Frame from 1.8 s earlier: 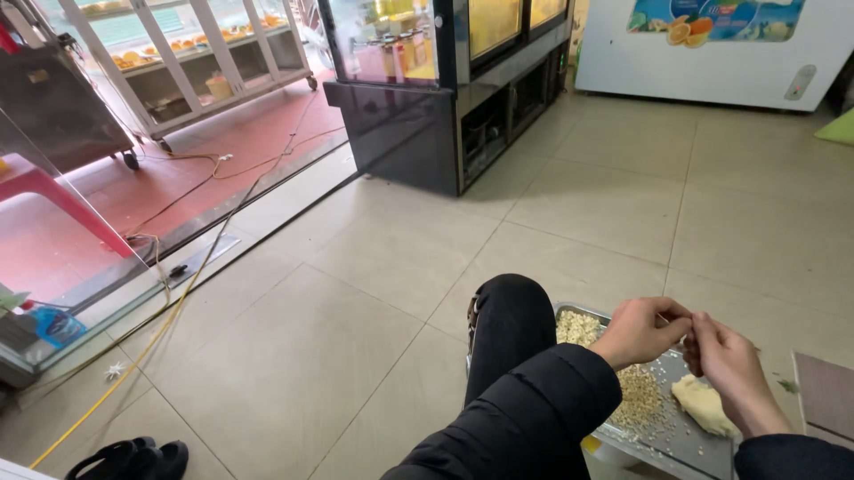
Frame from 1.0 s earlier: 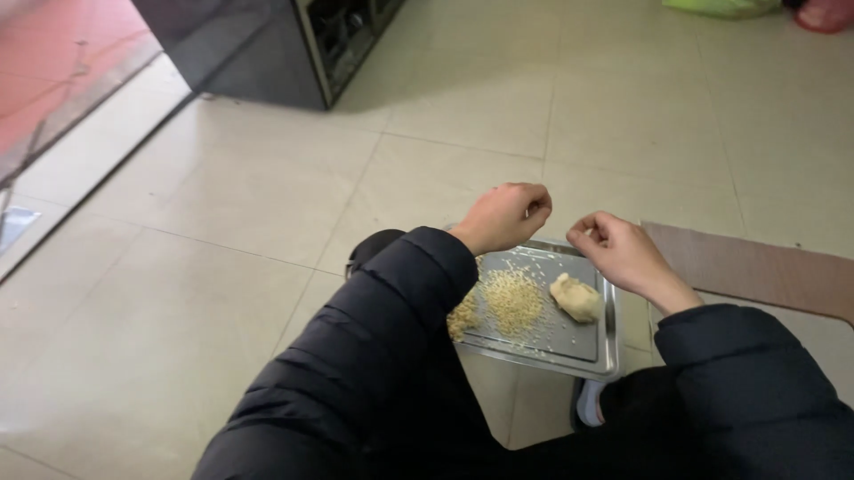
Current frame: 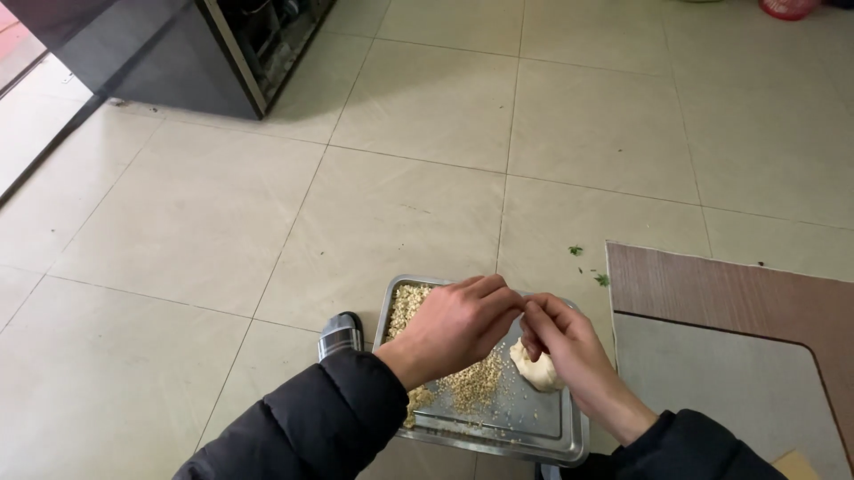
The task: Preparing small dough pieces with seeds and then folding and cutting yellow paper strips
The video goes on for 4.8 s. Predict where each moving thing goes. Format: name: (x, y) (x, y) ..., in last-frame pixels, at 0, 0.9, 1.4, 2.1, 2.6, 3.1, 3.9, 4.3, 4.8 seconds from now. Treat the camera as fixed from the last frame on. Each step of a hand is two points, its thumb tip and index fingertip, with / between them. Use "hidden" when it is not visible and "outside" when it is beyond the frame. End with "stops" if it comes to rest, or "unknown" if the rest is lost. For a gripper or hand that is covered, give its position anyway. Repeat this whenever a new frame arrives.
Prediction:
left hand: (510, 312)/(516, 306) (508, 316)/(499, 312) (500, 316)/(491, 316) (499, 336)/(500, 326) (497, 327)/(493, 322) (500, 327)/(489, 329) (489, 319)/(490, 325) (489, 319)/(491, 323) (499, 337)/(492, 327)
right hand: (531, 309)/(512, 313) (531, 313)/(523, 323) (541, 306)/(537, 311) (514, 331)/(509, 334) (509, 323)/(510, 333) (510, 325)/(509, 335) (518, 329)/(512, 330) (508, 333)/(505, 325) (512, 327)/(499, 304)

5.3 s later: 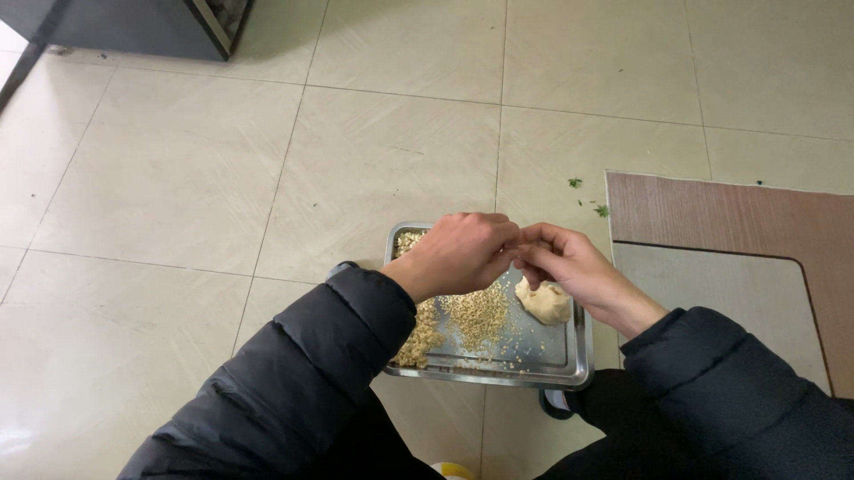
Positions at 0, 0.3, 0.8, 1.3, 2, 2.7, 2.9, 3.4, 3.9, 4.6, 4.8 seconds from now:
left hand: (509, 254)/(499, 254) (510, 247)/(492, 250) (511, 239)/(495, 240) (508, 243)/(500, 248) (508, 244)/(483, 254) (505, 244)/(501, 246) (505, 240)/(499, 246) (507, 222)/(489, 231) (508, 237)/(489, 245) (504, 247)/(492, 251) (506, 244)/(504, 234)
right hand: (522, 250)/(513, 243) (546, 247)/(527, 244) (522, 243)/(514, 253) (519, 242)/(518, 254) (527, 236)/(520, 249) (516, 246)/(517, 256) (517, 243)/(519, 254) (525, 232)/(521, 259) (524, 234)/(515, 257) (527, 234)/(521, 252) (515, 245)/(515, 256)

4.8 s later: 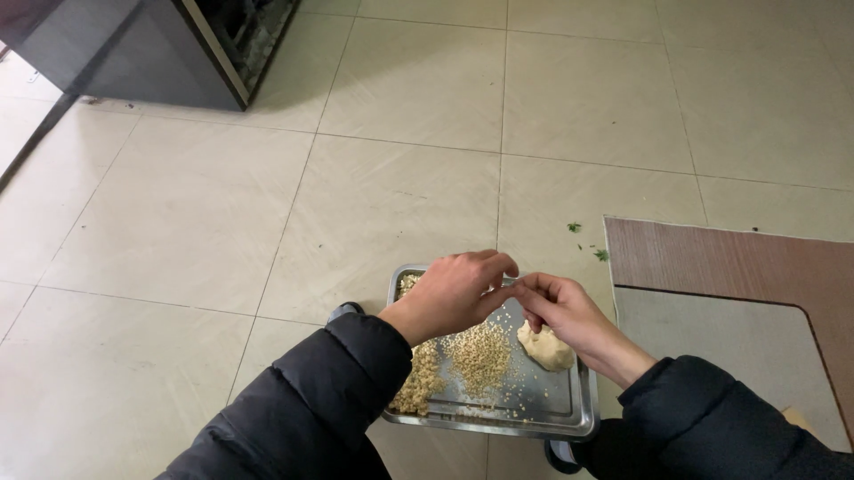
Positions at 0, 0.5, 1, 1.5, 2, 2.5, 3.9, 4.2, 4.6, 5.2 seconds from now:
left hand: (506, 290)/(504, 281) (508, 289)/(498, 289) (501, 287)/(491, 286) (500, 290)/(499, 281) (497, 282)/(490, 284) (503, 274)/(477, 284) (438, 286)/(435, 266) (443, 285)/(441, 281) (431, 292)/(418, 301) (454, 316)/(464, 303)
right hand: (515, 290)/(515, 301) (516, 289)/(515, 299) (531, 270)/(534, 285) (523, 284)/(520, 294) (517, 282)/(509, 295) (536, 266)/(536, 293) (458, 218)/(444, 236) (470, 240)/(460, 258) (548, 291)/(546, 327) (537, 304)/(533, 295)

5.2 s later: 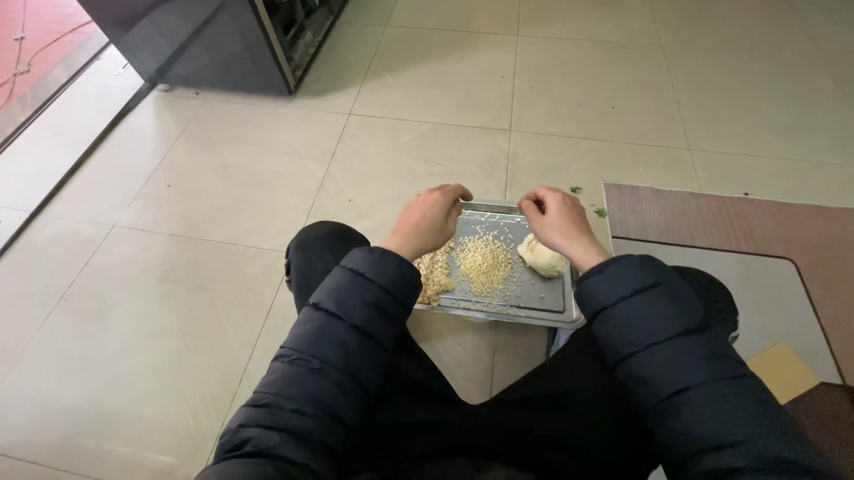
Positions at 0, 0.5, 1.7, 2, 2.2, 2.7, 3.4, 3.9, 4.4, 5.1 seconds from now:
left hand: (455, 205)/(464, 200) (507, 165)/(518, 163) (756, 340)/(777, 326) (848, 319)/outside outside outside unknown
right hand: (524, 207)/(522, 205) (522, 214)/(515, 214) (840, 333)/(842, 318) outside outside outside unknown

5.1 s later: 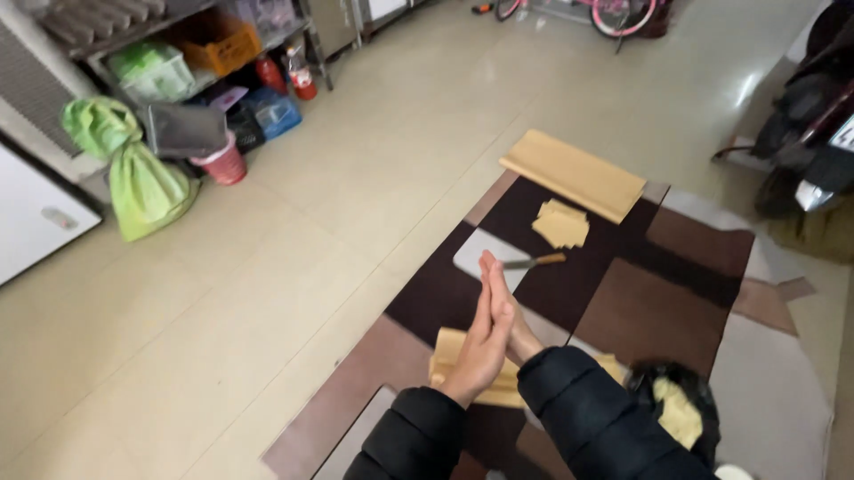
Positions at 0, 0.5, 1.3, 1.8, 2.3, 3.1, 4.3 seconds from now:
left hand: (513, 303)/(487, 272) (602, 222)/(583, 188) (561, 94)/(539, 95) (542, 60)/(526, 63) (484, 69)/(469, 76) (527, 205)/(540, 209) (515, 286)/(517, 293)
right hand: (498, 265)/(486, 252) (582, 194)/(559, 192) (546, 77)/(534, 91) (530, 60)/(518, 67) (501, 65)/(481, 75) (517, 113)/(508, 122) (499, 238)/(516, 236)

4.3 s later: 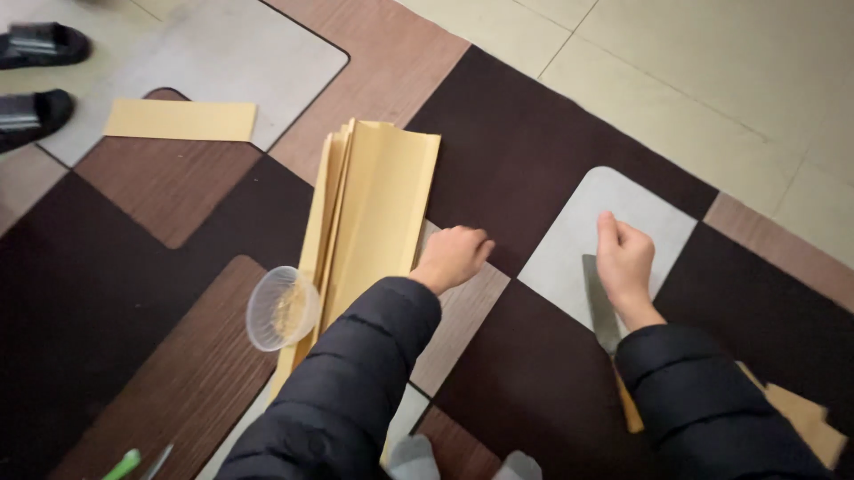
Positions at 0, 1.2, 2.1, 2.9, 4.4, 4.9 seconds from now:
clear plastic cup of toothpicks: (283, 308) (283, 308) (283, 308) (201, 344) (226, 378) (226, 378)
long yellow paper strip: (378, 240) (378, 240) (378, 240) (378, 240) (361, 302) (456, 310)
left hand: (487, 245)/(476, 252) (358, 323)/(348, 314) (441, 379)/(429, 368) (235, 335)/(224, 329) (380, 346)/(362, 346) (514, 357)/(508, 368)
right hand: (604, 217)/(609, 259) (548, 396)/(558, 395) outside (523, 436)/(516, 436) (541, 437)/(533, 434) (504, 471)/(548, 414)

